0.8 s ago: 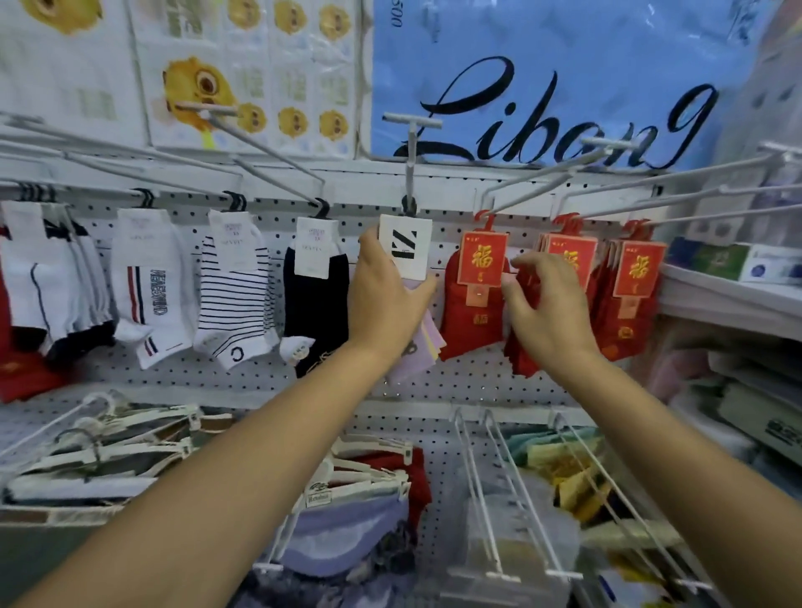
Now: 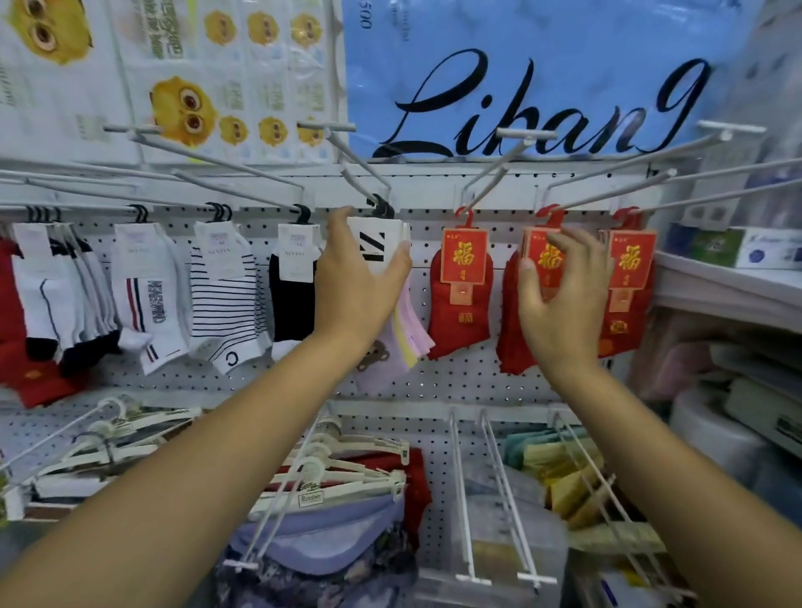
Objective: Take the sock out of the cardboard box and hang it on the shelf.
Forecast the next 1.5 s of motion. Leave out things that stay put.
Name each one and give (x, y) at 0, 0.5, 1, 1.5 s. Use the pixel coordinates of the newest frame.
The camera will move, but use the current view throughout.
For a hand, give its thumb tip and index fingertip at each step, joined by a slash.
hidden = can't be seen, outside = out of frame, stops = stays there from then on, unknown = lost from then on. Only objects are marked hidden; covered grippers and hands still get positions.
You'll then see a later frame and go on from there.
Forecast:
red sock bunch with gold-lettered label: (625, 291) (625, 291) (617, 294) (608, 291)
left hand: (403, 239)/(353, 209) (407, 239)/(352, 207) (422, 276)/(345, 229) (416, 281)/(350, 236)
right hand: (531, 259)/(548, 238) (522, 268)/(547, 230) (609, 277)/(656, 247) (594, 288)/(617, 255)

